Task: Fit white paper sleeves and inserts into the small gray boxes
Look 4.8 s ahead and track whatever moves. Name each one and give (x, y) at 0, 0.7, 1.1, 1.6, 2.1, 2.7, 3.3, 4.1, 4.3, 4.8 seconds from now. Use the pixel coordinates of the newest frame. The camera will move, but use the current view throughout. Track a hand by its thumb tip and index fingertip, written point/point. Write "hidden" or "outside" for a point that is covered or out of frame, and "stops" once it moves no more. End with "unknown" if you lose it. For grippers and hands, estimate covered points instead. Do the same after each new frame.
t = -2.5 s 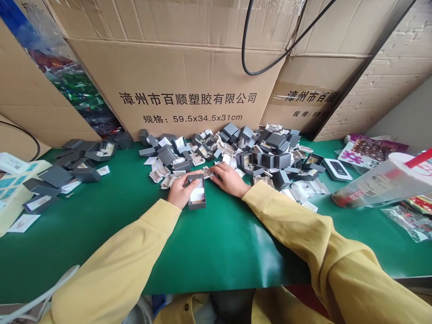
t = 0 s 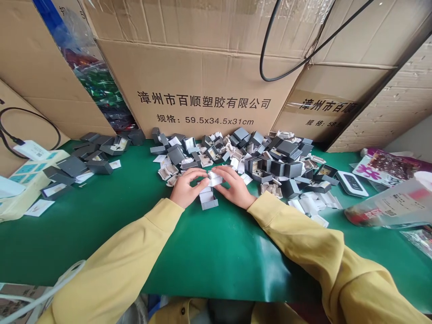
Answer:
white paper insert: (215, 178) (214, 182) (215, 182) (213, 180) (210, 193) (211, 193) (210, 180) (209, 177) (209, 178) (213, 177)
left hand: (207, 180)/(208, 177) (208, 180)/(202, 179) (206, 179)/(201, 170) (205, 178)/(203, 179) (205, 177)/(201, 175) (195, 177)/(201, 179) (206, 188)/(204, 177) (202, 178)/(202, 170) (204, 181)/(206, 168) (205, 188)/(213, 179)
right hand: (217, 184)/(211, 170) (219, 181)/(212, 172) (218, 181)/(216, 179) (215, 180)/(214, 177) (213, 179)/(213, 174) (222, 192)/(214, 190) (218, 186)/(219, 182) (220, 178)/(218, 175) (220, 178)/(217, 174) (215, 183)/(210, 173)

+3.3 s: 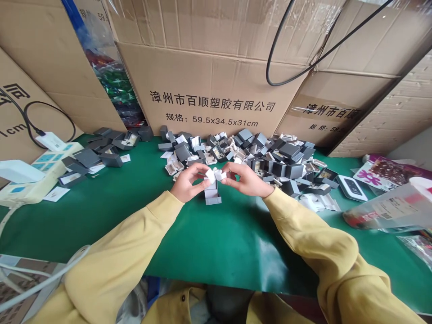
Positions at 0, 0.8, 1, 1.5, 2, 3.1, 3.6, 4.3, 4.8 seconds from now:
left hand: (212, 183)/(210, 173) (208, 173)/(207, 166) (210, 176)/(212, 165) (210, 183)/(219, 175) (208, 178)/(212, 166) (210, 180)/(213, 174) (212, 182)/(214, 176) (217, 187)/(215, 165) (214, 186)/(211, 162)
right hand: (222, 181)/(223, 178) (225, 174)/(222, 172) (225, 173)/(222, 171) (220, 178)/(215, 169) (222, 173)/(217, 161) (221, 178)/(213, 164) (220, 184)/(212, 163) (217, 186)/(212, 168) (220, 183)/(214, 164)

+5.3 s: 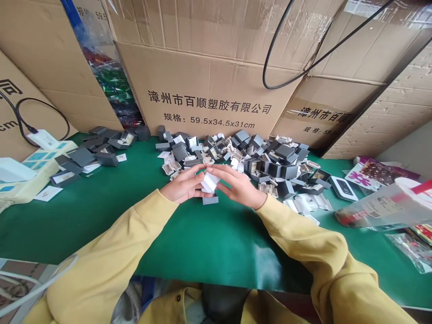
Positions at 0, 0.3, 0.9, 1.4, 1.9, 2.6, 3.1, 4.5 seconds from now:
small gray hinged box: (210, 198) (210, 198) (210, 198) (210, 198) (210, 194) (206, 191) (213, 189) (217, 188)
white paper insert: (210, 182) (207, 177) (210, 179) (232, 180) (229, 193) (230, 187) (232, 182) (218, 188)
left hand: (205, 173)/(211, 167) (202, 171)/(211, 164) (218, 195)/(214, 172) (204, 191)/(205, 170) (208, 184)/(209, 172) (203, 190)/(213, 173) (208, 191)/(215, 178) (210, 192)/(217, 179)
right hand: (220, 184)/(207, 170) (218, 181)/(212, 160) (213, 183)/(207, 170) (235, 173)/(230, 178) (232, 186)/(226, 189) (235, 185)/(227, 181) (236, 179)/(230, 171) (218, 197)/(216, 180)

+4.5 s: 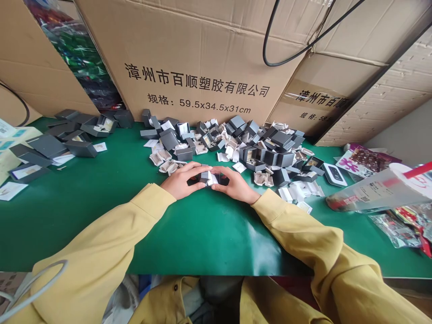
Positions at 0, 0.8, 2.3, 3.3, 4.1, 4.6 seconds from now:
right hand: (212, 188)/(210, 171) (211, 188)/(212, 167) (217, 187)/(213, 181) (212, 186)/(210, 182) (212, 188)/(210, 181) (215, 184)/(211, 170)

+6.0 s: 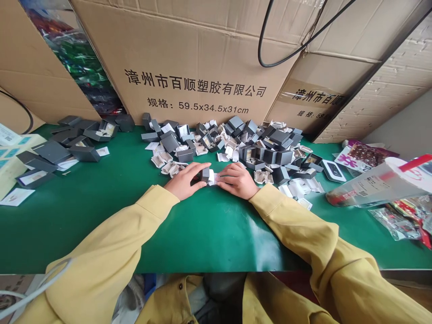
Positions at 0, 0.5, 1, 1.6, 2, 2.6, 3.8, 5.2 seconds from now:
right hand: (218, 185)/(216, 181) (217, 181)/(215, 175) (214, 182)/(210, 177) (211, 186)/(212, 183) (213, 184)/(211, 180) (214, 180)/(211, 172) (219, 183)/(215, 176) (215, 186)/(212, 182)

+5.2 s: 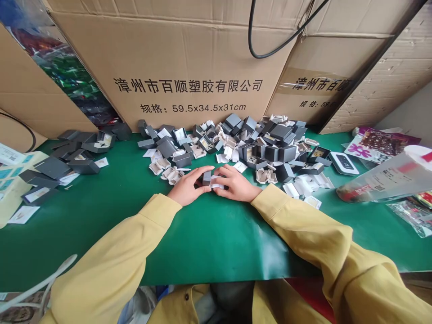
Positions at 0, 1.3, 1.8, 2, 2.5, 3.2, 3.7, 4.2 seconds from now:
small gray hinged box: (212, 180) (221, 175) (218, 173) (217, 173) (221, 171) (217, 171) (217, 172) (224, 167)
white paper insert: (217, 183) (225, 179) (222, 180) (221, 180) (221, 180) (221, 170) (221, 172) hidden
left hand: (210, 188)/(213, 169) (217, 183)/(216, 161) (218, 171)/(217, 167) (218, 170)/(219, 166) (218, 169)/(216, 165) (221, 176)/(216, 156) (222, 179)/(219, 161) (234, 173)/(226, 150)
right hand: (215, 191)/(211, 186) (224, 175)/(223, 172) (220, 170)/(221, 174) (219, 170)/(222, 166) (222, 167)/(222, 163) (226, 170)/(218, 165) (224, 170)/(218, 169) (228, 162)/(225, 162)

